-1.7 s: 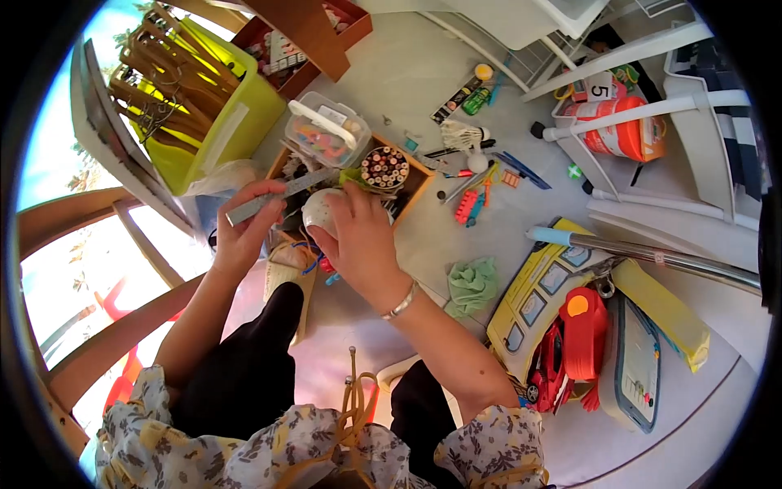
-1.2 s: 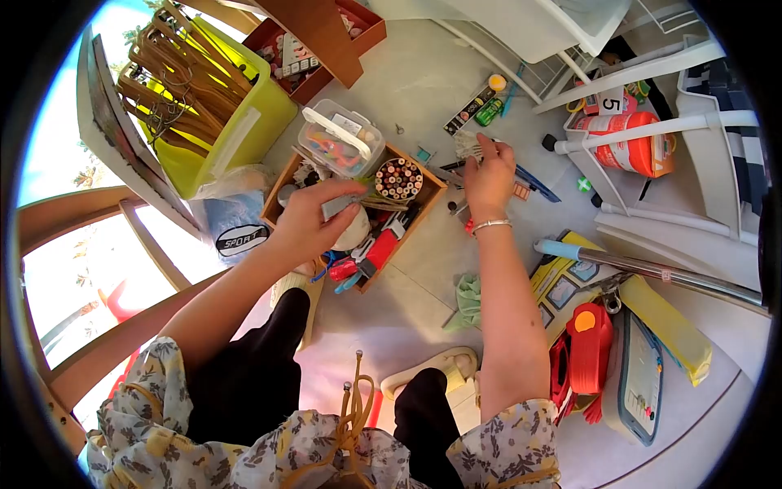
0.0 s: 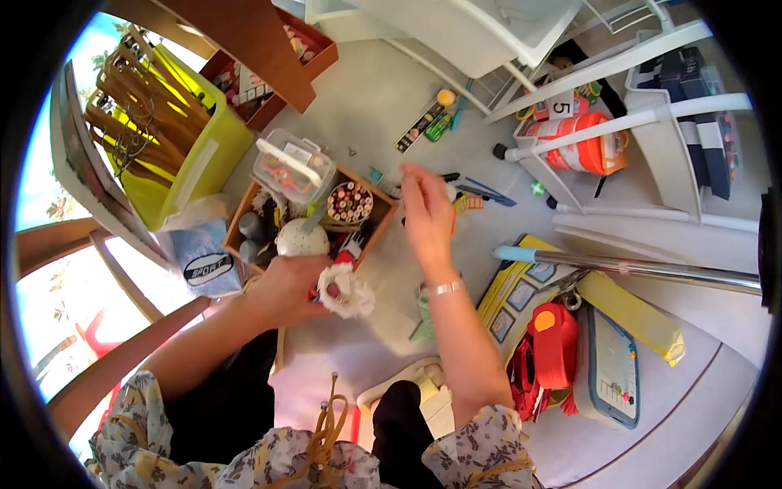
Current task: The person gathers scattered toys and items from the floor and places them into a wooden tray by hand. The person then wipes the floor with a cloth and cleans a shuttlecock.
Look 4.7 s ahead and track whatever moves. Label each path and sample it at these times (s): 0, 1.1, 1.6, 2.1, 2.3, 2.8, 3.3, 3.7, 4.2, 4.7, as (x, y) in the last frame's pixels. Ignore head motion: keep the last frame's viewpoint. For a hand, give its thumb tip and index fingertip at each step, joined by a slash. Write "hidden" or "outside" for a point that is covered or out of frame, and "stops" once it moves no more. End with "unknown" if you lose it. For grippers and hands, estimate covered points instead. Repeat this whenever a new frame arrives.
white feather shuttlecock: (346, 291) (328, 285) (290, 285) (282, 303) (281, 305) (291, 268) (291, 280) (290, 280) (292, 295) (277, 297)
bunch of yellow-capped bottle, black packet and blue strip: (437, 117) (438, 139) (439, 191) (277, 223) (280, 231) (326, 242) (355, 232) (344, 230) stops
bunch of black and red pens: (447, 178) (447, 178) (447, 178) (447, 178) (447, 178) (447, 178) (447, 178) (447, 178) (404, 204) (369, 265)
left hand: (336, 307)/(334, 278) (321, 300)/(324, 272) (294, 288)/(289, 264) (283, 299)/(283, 280) (281, 302)/(282, 284) (299, 277)/(294, 248) (293, 281)/(289, 256) (295, 281)/(289, 255) (285, 291)/(286, 272) (274, 292)/(276, 274)
right hand: (409, 179)/(408, 170) (427, 162)/(434, 134) (418, 220)/(418, 198) (284, 249)/(265, 234) (291, 255)/(264, 237) (364, 268)/(357, 241) (357, 259)/(367, 245) (396, 231)/(405, 216) (417, 218)/(419, 209) (373, 264)/(368, 245)

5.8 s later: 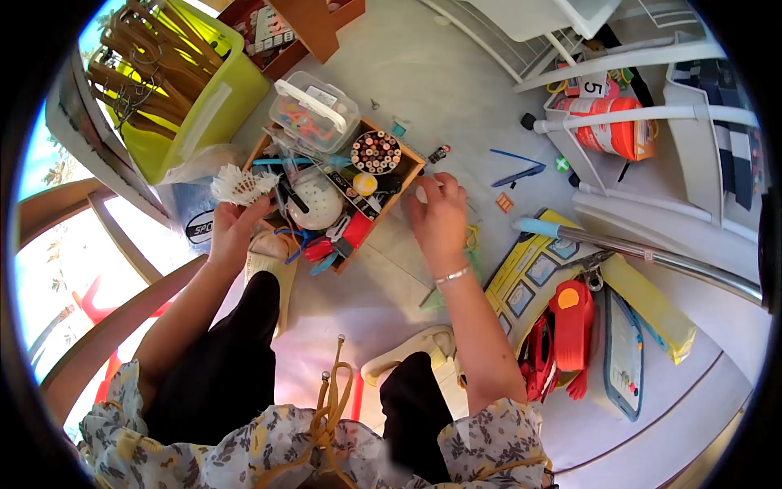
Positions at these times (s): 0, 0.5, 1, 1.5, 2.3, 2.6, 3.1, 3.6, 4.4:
white feather shuttlecock: (243, 186) (251, 192) (254, 193) (249, 180) (273, 169) (269, 176) (276, 181) (262, 166) (250, 167)
white ping-pong ball: (424, 193) (440, 196) (457, 199) (422, 192) (351, 180) stops
small teal light-up toy: (398, 128) (398, 128) (398, 128) (398, 128) hidden hidden hidden (478, 148) (317, 166)
left hand: (263, 200)/(266, 186) (270, 208)/(266, 194) (270, 212)/(266, 194) (272, 199)/(272, 179) (287, 190)/(286, 166) (281, 196)/(278, 168) (284, 199)/(283, 176) (274, 188)/(276, 162) (269, 185)/(267, 175)
right hand: (422, 197)/(426, 184) (423, 173)/(424, 152) (441, 187)/(455, 179) (295, 202)/(292, 170) (386, 110)/(367, 100) (416, 149)/(401, 135) (356, 100)/(347, 88) (457, 158)/(466, 136) (324, 211)/(332, 206)

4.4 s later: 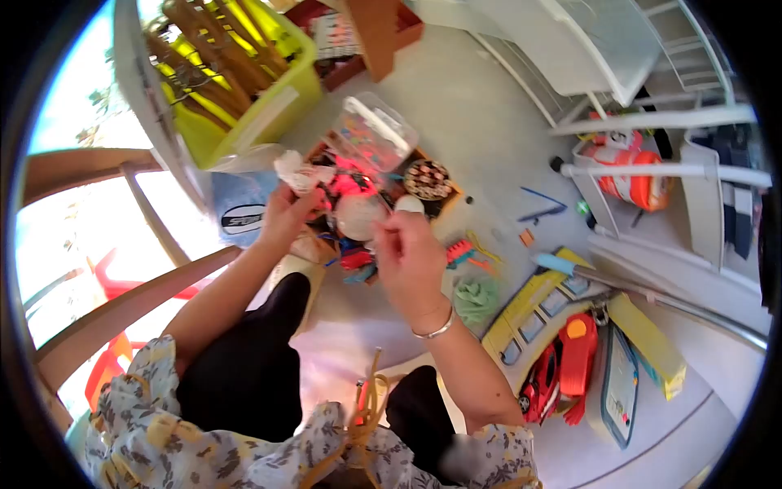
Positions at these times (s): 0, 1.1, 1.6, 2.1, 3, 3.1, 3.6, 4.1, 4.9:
white feather shuttlecock: (302, 172) (303, 165) (353, 203) (332, 176) (335, 175) (336, 178) (321, 172) (323, 170) (305, 160)
light green cloth: (475, 301) (475, 301) (475, 301) (475, 301) (475, 301) (475, 301) (475, 301) (475, 301) (363, 198)
white ping-pong ball: (409, 207) (409, 207) (409, 207) (443, 216) (481, 228) (480, 226) (365, 184) (365, 184) hidden
dark blue pen: (542, 214) (515, 228) (481, 227) (422, 226) (380, 191) (380, 191) hidden hidden hidden
left hand: (319, 192)/(316, 182) (323, 186)/(317, 179) (349, 219)/(359, 188) (352, 201)/(353, 179) (347, 194)/(339, 170) (348, 195)/(343, 173) (351, 188)/(349, 171) (348, 184)/(342, 164) (331, 185)/(339, 173)
right hand: (378, 227)/(388, 223) (528, 206)/(539, 199) (517, 221)/(530, 215) (445, 216)/(459, 207) (480, 237)/(492, 220) (476, 237)/(487, 219) (399, 245)/(412, 219) (452, 298)/(491, 274) (383, 229)/(409, 191)

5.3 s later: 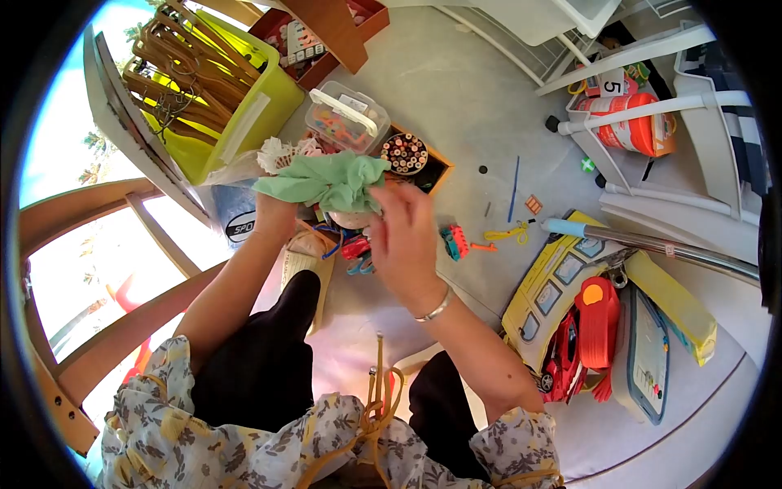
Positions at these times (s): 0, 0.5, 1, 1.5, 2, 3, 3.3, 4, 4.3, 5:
white feather shuttlecock: (285, 154) (257, 153) (312, 192) (321, 201) (317, 201) (320, 202) (316, 201) (324, 201) stops
light green cloth: (328, 181) (335, 180) (358, 180) stops
thin blue stick: (513, 188) (513, 188) (513, 188) (513, 188) (513, 188) (513, 188) (513, 188) (537, 187) (524, 191) (444, 202)
red and teal toy blocks: (455, 241) (451, 239) (401, 207) (401, 195) stops
yellow and orange plastic toy pieces: (502, 236) (502, 236) (502, 236) (502, 236) (513, 234) (432, 165) (426, 172) stops
small orange grid piece: (533, 204) (533, 204) (533, 204) (533, 204) (533, 204) (533, 204) (533, 204) hidden hidden (422, 204)
left hand: (300, 171)/(310, 166) (278, 164)/(274, 152) (329, 198)/(327, 167) (334, 208)/(339, 179) stops
right hand: (382, 217)/(378, 187) (448, 249)/(460, 231) (387, 221)/(412, 204) (393, 215)/(413, 197) (487, 249)/(491, 235) (423, 178)/(429, 175) (469, 181)/(481, 173) (527, 205)/(533, 207) (529, 203)/(538, 206) (427, 211)/(432, 207)

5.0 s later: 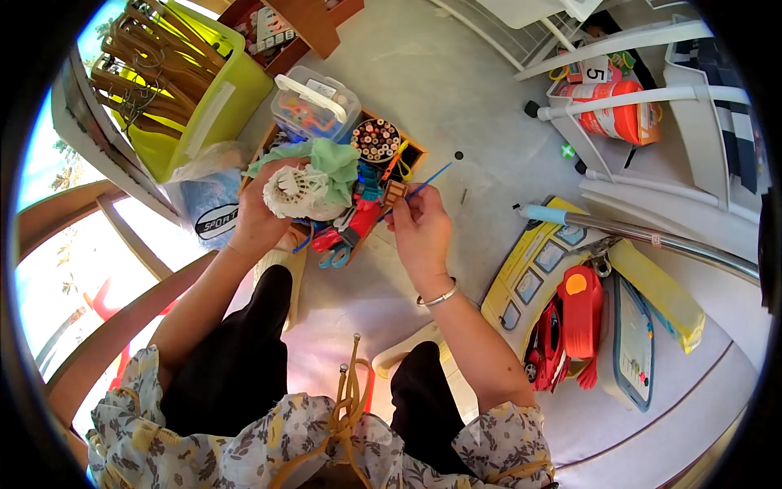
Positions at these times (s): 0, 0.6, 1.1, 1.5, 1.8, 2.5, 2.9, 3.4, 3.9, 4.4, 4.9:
small clear plastic tube: (463, 196) (463, 196) (463, 196) (417, 188) (382, 196) hidden hidden hidden hidden hidden hidden
right hand: (400, 199)/(406, 195) (379, 192)/(401, 187) (467, 201)/(476, 199) (414, 198)/(426, 190) (391, 182)/(400, 177) (451, 169)/(454, 162) (336, 224)/(344, 218) (505, 213)/(520, 205) (479, 212)/(483, 207) (567, 159)/(565, 153) (565, 150)/(562, 151)

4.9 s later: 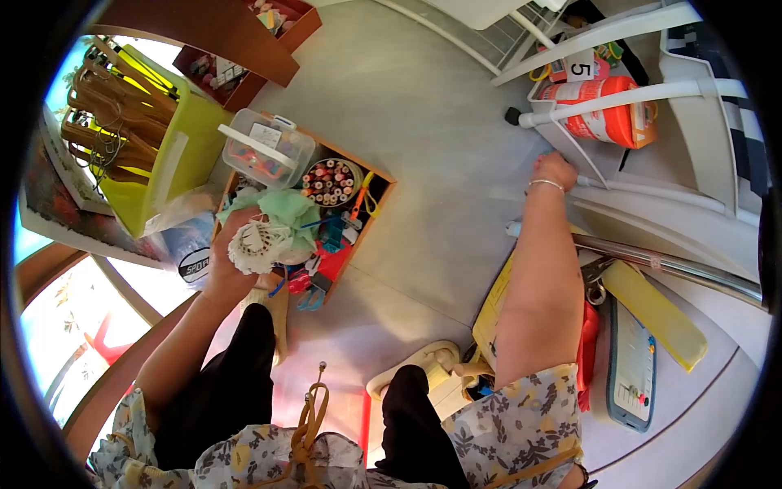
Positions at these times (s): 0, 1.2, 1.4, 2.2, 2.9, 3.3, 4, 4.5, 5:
white feather shuttlecock: (258, 246) (61, 297) (61, 287) (75, 283) (68, 281) (68, 281) (172, 373) (230, 265) (230, 261)
light green cloth: (288, 214) (140, 306) (130, 286) (150, 275) (144, 269) (144, 271) (262, 294) (455, 128) (397, 108)
green spinning top: hidden (253, 229) (244, 204) hidden hidden hidden (236, 229) stops
left hand: (263, 247)/(261, 217) (89, 325)/(83, 296) (86, 315)/(78, 276) (99, 311)/(97, 270) (92, 309)/(90, 264) (97, 309)/(92, 267) (198, 396)/(204, 377) (261, 288)/(253, 251) (251, 283)/(241, 243)
right hand: (554, 156)/(550, 157) (266, 247)/(259, 209) (256, 238)/(255, 217) (268, 297)/(245, 282) (319, 312)/(316, 304) (283, 342)/(272, 332) (288, 333)/(265, 291) (462, 127)/(457, 121) (395, 144)/(379, 129)

